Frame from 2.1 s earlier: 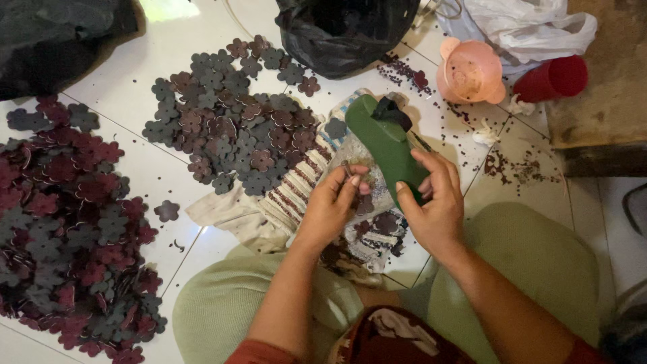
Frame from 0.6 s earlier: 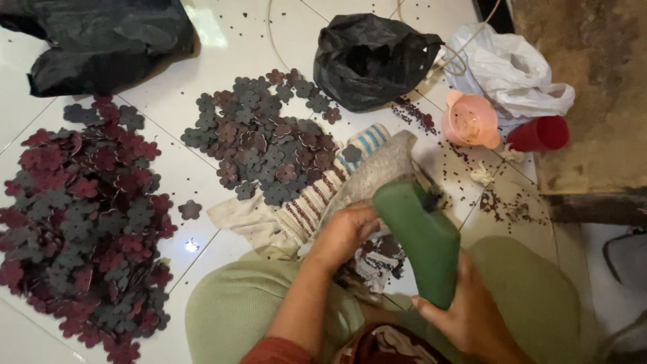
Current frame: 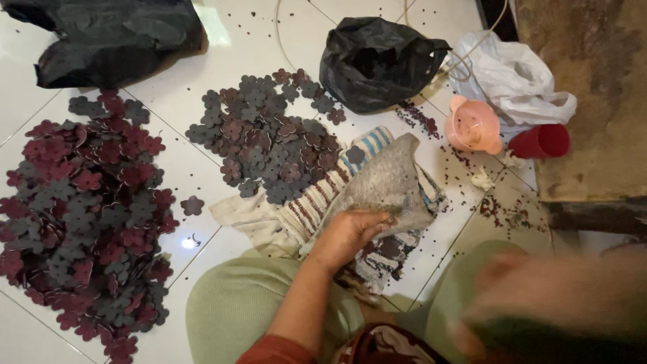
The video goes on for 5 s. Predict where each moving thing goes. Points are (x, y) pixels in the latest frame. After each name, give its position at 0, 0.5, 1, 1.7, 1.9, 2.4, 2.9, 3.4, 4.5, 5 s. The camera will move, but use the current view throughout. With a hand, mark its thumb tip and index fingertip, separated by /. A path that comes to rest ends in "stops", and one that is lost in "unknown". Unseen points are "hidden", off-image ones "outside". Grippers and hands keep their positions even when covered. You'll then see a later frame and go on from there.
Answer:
green plastic shoe last: (566, 346) (588, 263) (426, 234) (449, 251) (424, 271) (423, 234) (403, 191) (403, 191) (396, 180) (394, 181)
thin metal hole punch: hidden hidden hidden hidden hidden (355, 206) (363, 219) (267, 183) (355, 202) (366, 208)
left hand: (381, 229)/(387, 218) (382, 228)/(389, 219) (380, 230)/(385, 218) (377, 226)/(381, 214) (376, 222)/(380, 209) (356, 213)/(352, 201) (362, 227)/(361, 215) (276, 177)/(276, 167) (362, 209)/(369, 201) (368, 216)/(375, 207)
right hand: (464, 289)/(541, 246) (491, 287)/(566, 244) (425, 298)/(463, 245) (439, 316)/(476, 255) (430, 328)/(456, 259) (415, 289)/(450, 229) (374, 259)/(379, 246) (363, 263)/(364, 259) (404, 219)/(404, 210) (404, 219)/(405, 212)

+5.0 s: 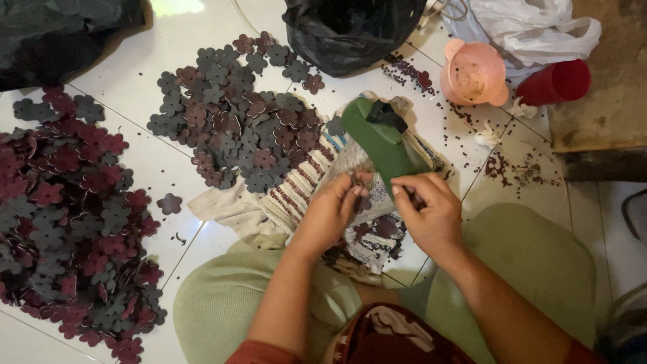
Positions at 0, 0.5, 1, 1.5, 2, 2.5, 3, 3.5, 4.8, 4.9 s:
green plastic shoe last: (384, 148) (384, 148) (589, 301) (420, 202) (428, 209) (439, 208) (451, 207) (429, 214) (387, 163) (387, 163)
thin metal hole punch: (356, 182) (363, 193) hidden hidden hidden hidden hidden (317, 164) (231, 161) (245, 162)
left hand: (359, 190)/(365, 179) (366, 200)/(371, 190) (361, 198)/(372, 185) (363, 199)/(365, 195) (369, 200)/(371, 194) (373, 197)/(377, 181) (361, 187)/(366, 174) (317, 169)/(324, 164) (251, 162)/(245, 155) (261, 160)/(258, 152)
right hand: (398, 190)/(398, 182) (392, 204)/(425, 145) (469, 268)/(523, 195) (421, 262)/(464, 198) (432, 270)/(471, 207) (517, 262)/(631, 199) (452, 275)/(488, 209) (432, 274)/(458, 211) (341, 253)/(337, 243) (334, 254)/(335, 243)

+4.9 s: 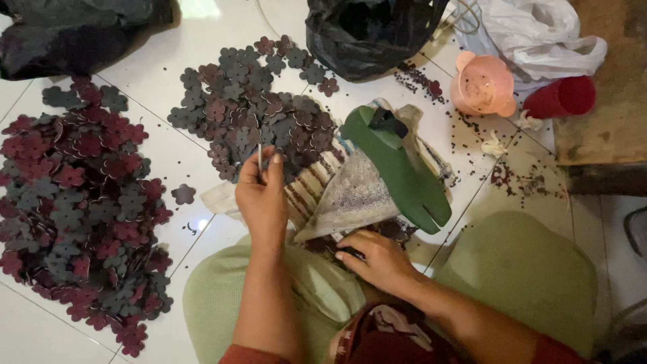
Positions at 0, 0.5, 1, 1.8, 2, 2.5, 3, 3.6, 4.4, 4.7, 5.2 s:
green plastic shoe last: (397, 168) (397, 168) (397, 168) (397, 168) (391, 164) (387, 161) (386, 162) (383, 157) (405, 199) (413, 215) (569, 297)
thin metal hole punch: (260, 160) (318, 175) (340, 210) (330, 171) (339, 168) (350, 177) (356, 181) (371, 196) hidden hidden hidden
dark leather flower cutout: hidden hidden (358, 228) (371, 200) (372, 202) (372, 202) (372, 202) hidden hidden hidden hidden
left hand: (275, 159)/(273, 151) (333, 184)/(330, 183) (355, 228)/(333, 227) (343, 182)/(350, 172) (353, 176)/(356, 161) (362, 182)/(370, 177) (364, 186)/(373, 180) (374, 207)/(379, 196) (387, 198)/(388, 188) (377, 197)/(376, 194) (387, 197)/(390, 186)
right hand: (341, 255)/(341, 245) (344, 249)/(344, 244) (361, 226)/(362, 222) (383, 206)/(383, 199) (414, 185)/(429, 161) (411, 184)/(420, 159) (410, 184)/(420, 159) (390, 207)/(423, 150) (503, 284)/(585, 207) (420, 265)/(453, 208) (453, 268)/(500, 212)

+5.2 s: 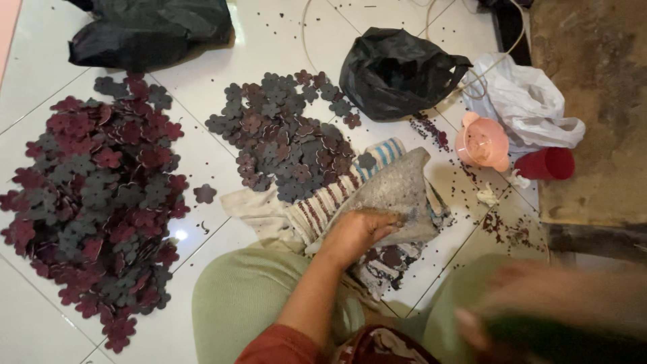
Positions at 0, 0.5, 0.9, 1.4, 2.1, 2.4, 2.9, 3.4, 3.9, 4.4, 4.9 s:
green plastic shoe last: (556, 339) (586, 319) (425, 240) (423, 262) (414, 205) (414, 205) (414, 205) (414, 205) (405, 198) (403, 199) (398, 196)
thin metal hole punch: hidden hidden hidden hidden (372, 222) (290, 176) (305, 175) (361, 207) (361, 210) (364, 215) (377, 226)
dark leather flower cutout: hidden hidden hidden hidden hidden hidden (357, 252) (377, 234) stops
left hand: (393, 231)/(396, 221) (393, 231)/(397, 221) (385, 228)/(385, 222) (365, 201)/(372, 202) (371, 227)/(373, 218) (304, 172)/(300, 165) (317, 178)/(320, 166) (369, 215)/(374, 204) (367, 217)/(374, 209) (369, 225)/(376, 217) (380, 234)/(384, 225)
right hand: (451, 303)/(497, 256) (467, 311)/(538, 263) (420, 293)/(463, 250) (423, 313)/(448, 250) (389, 249)/(396, 237) (348, 271)/(355, 256) (360, 246)/(358, 242) (399, 229)/(405, 212) (423, 214)/(446, 190) (424, 214)/(447, 191) (399, 243)/(429, 194)

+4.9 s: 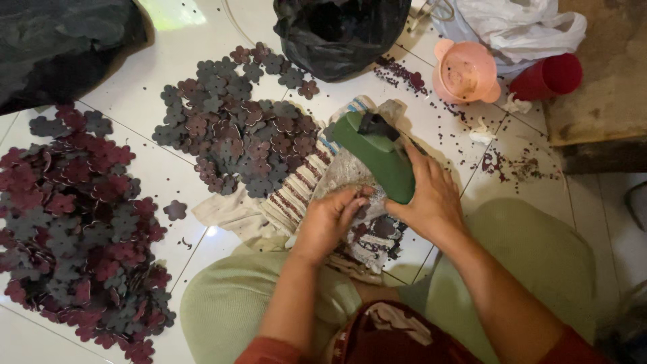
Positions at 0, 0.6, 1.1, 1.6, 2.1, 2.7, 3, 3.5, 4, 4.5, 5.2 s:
green plastic shoe last: (376, 156) (485, 218) (599, 207) (415, 216) (399, 213) (415, 224) (400, 172) (388, 154) (388, 154) (388, 154) (378, 148)
thin metal hole punch: (359, 195) hidden hidden hidden hidden hidden (347, 184) (355, 192) (254, 167) (310, 168) (336, 182)
dark leather flower cutout: (358, 205) (358, 205) (358, 205) (358, 205) (358, 205) (358, 205) (358, 205) (356, 206) (264, 187) (169, 167) (169, 167)
left hand: (364, 203)/(367, 191) (367, 204)/(368, 195) (368, 205)/(373, 191) (364, 207)/(360, 210) (368, 204)/(364, 209) (341, 177)/(348, 181) (345, 198)/(344, 183) (355, 200)/(347, 198) (263, 164)/(266, 156) (326, 176)/(326, 163) (346, 189)/(351, 181)
right hand: (391, 205)/(412, 144) (413, 261)/(446, 193) (475, 264)/(522, 201) (423, 277)/(455, 213) (405, 271)/(434, 208) (427, 277)/(440, 207) (404, 226)/(434, 166) (353, 239)/(359, 235) (315, 247)/(320, 242) (367, 212)/(365, 207) (399, 174)/(408, 146)

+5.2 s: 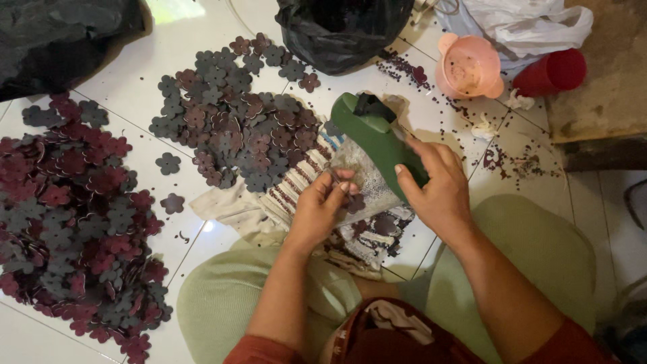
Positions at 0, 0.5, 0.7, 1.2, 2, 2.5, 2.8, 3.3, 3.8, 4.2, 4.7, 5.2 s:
green plastic shoe last: (380, 144) (378, 142) (376, 140) (580, 205) (587, 320) (480, 199) (406, 222) (368, 151) (365, 145) stops
thin metal hole punch: (337, 178) (344, 182) (352, 190) hidden hidden hidden hidden (353, 182) (354, 184) (280, 157) (251, 167) (241, 148)
dark leather flower cutout: (354, 203) (354, 203) (354, 203) (354, 203) (354, 203) (354, 203) (354, 203) (354, 203) (370, 196) (379, 190) (326, 152) hidden
left hand: (347, 186)/(352, 177) (353, 193)/(357, 186) (357, 200)/(360, 192) (362, 197)/(363, 185) (362, 197)/(367, 185) (363, 198)/(367, 185) (365, 200)/(364, 196) (360, 191)/(364, 182) (363, 188)/(363, 197) (292, 153)/(300, 144) (247, 155)/(267, 148) (247, 142)/(265, 138)
right hand: (402, 170)/(412, 142) (401, 168)/(410, 139) (381, 191)/(410, 131) (449, 228)/(505, 161) (474, 296)/(467, 213) (447, 279)/(463, 216) (405, 266)/(420, 206) (394, 196)/(421, 142) (376, 196)/(384, 187) (386, 189)/(392, 181) (375, 194)/(372, 170) (360, 267)/(342, 258)

